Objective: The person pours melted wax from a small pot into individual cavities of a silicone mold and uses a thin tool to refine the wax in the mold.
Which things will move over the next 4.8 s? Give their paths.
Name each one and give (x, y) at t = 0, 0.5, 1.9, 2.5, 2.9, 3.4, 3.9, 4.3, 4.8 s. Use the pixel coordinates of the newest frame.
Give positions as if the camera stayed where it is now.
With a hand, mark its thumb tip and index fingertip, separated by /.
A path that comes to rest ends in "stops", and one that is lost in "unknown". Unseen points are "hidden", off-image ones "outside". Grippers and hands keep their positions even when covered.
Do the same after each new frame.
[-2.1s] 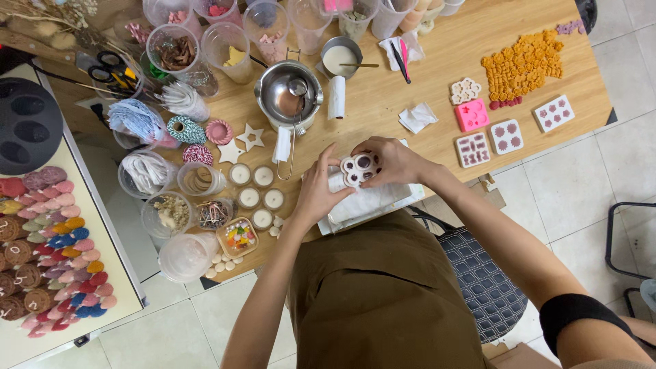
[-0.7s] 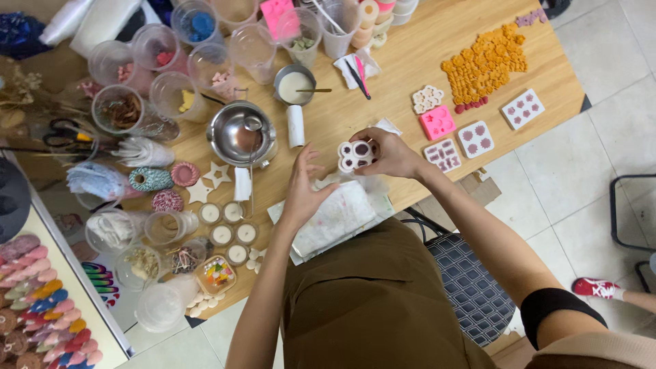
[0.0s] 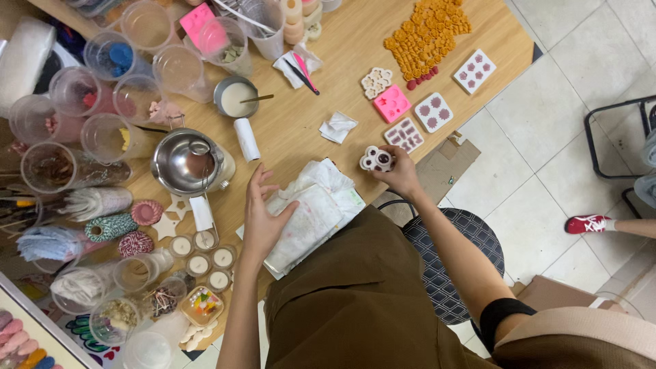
steel melting pot with white-wrapped handle: (186, 162) (186, 162) (186, 162) (186, 162) (186, 162) (186, 162) (198, 153) (192, 149) (194, 145)
crumpled white tissue: (337, 127) (337, 127) (337, 127) (337, 127) (337, 127) (337, 127) (337, 127) (337, 127) (352, 108)
left hand: (298, 204)/(259, 164) (299, 208)/(262, 166) (306, 218)/(267, 178) (291, 217)/(266, 197) (190, 233)/(170, 231) (188, 208)/(176, 206) (223, 197)/(226, 188) (224, 193)/(236, 184) (230, 184)/(244, 181)
right hand: (372, 173)/(382, 150) (369, 168)/(388, 153) (369, 181)/(400, 155) (357, 128)/(365, 99) (341, 124)/(351, 90) (272, 162)/(271, 144) (275, 169)/(275, 149) (348, 136)/(358, 118) (350, 121)/(362, 86)

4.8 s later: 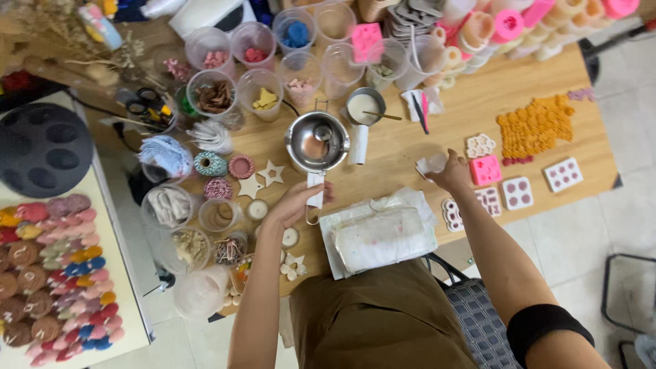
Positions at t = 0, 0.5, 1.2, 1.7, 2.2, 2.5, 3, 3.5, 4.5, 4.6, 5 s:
small metal spoon with wire handle: (322, 133) (322, 133) (322, 133) (311, 150) (315, 148) (315, 148) (315, 148) (315, 148) (308, 143) (306, 147) (315, 143)
crumpled white tissue: (430, 164) (426, 166) (349, 166) (340, 117) (337, 84) (328, 93) (318, 96) (313, 112) (316, 117) (314, 121) (334, 124)
left hand: (321, 186)/(330, 188) (323, 187)/(325, 187) (326, 182)/(329, 180) (328, 183)/(331, 181) (329, 186)/(334, 183) (330, 186)/(334, 184) (330, 184)/(334, 182) (330, 184)/(334, 182) (324, 175)/(333, 182) (327, 173)/(335, 182) (335, 173)/(343, 184)
right hand: (427, 174)/(450, 150) (432, 157)/(439, 152) (331, 169)/(352, 162) (329, 127)/(336, 116) (337, 91)/(333, 69) (338, 84)/(336, 72) (324, 99)/(323, 86) (319, 111)/(309, 101) (314, 126)/(308, 114) (310, 130)/(305, 119) (327, 131)/(322, 125)

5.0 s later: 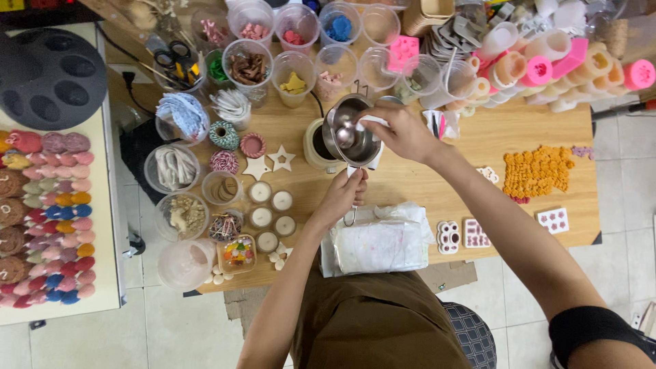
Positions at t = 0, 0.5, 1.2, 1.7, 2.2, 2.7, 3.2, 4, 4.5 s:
steel melting pot with white-wrapped handle: (354, 131) (387, 140) (393, 155) (400, 160) (401, 161) (406, 166) (405, 163) (430, 182) (439, 191)
small metal spoon with wire handle: (346, 135) (403, 139) (412, 160) (415, 177) (420, 174) (411, 164) (417, 165) (459, 199) (466, 208)
crumpled white tissue: (371, 121) (424, 144) (427, 162) (427, 160) (430, 162) (444, 145) (440, 174) hidden hidden
left hand: (360, 169)/(365, 182) (391, 181)/(396, 194) (400, 191)/(406, 206) (406, 196)/(411, 212) (406, 199)/(410, 214) (408, 205)/(410, 220) (402, 208)/(402, 224) (407, 218)/(400, 236) (413, 226)/(401, 242)
right hand: (366, 125)/(362, 118) (419, 143)/(418, 132) (423, 163)/(421, 151) (422, 164)/(422, 155) (426, 166)/(428, 154) (436, 149)/(432, 141) (434, 173)/(433, 159) (468, 217)/(459, 201) (468, 228)/(461, 212)

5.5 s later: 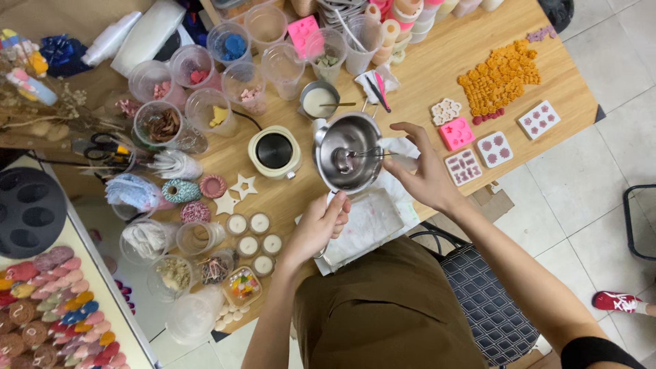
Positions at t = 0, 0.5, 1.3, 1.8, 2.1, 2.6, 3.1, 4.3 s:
steel melting pot with white-wrapped handle: (348, 153) (313, 151) (281, 165) (285, 186) (308, 200) (322, 215) (327, 220) (333, 213)
small metal spoon with wire handle: (344, 158) (344, 158) (344, 158) (344, 158) (344, 158) (344, 158) (314, 246) (320, 259)
crumpled white tissue: (400, 156) (445, 117) (458, 114) (372, 209) (395, 197) (385, 204) (370, 236) (369, 226)
cream silicone flower mold: (445, 111) (440, 115) (438, 124) (351, 227) (357, 224) (357, 224) hidden hidden
left hand: (342, 195)/(345, 213) (311, 195)/(319, 211) (290, 209)/(304, 222) (290, 229)/(301, 244) (307, 244)/(314, 258) (312, 258)/(316, 275) (318, 261)/(319, 279) (329, 254)/(331, 271)
right hand: (388, 162)/(396, 129) (433, 130)/(455, 112) (449, 121)/(456, 109) (361, 220)/(372, 203) (395, 199)/(401, 183) (396, 209)/(390, 191) (388, 223)/(371, 230) (353, 220)/(349, 209)

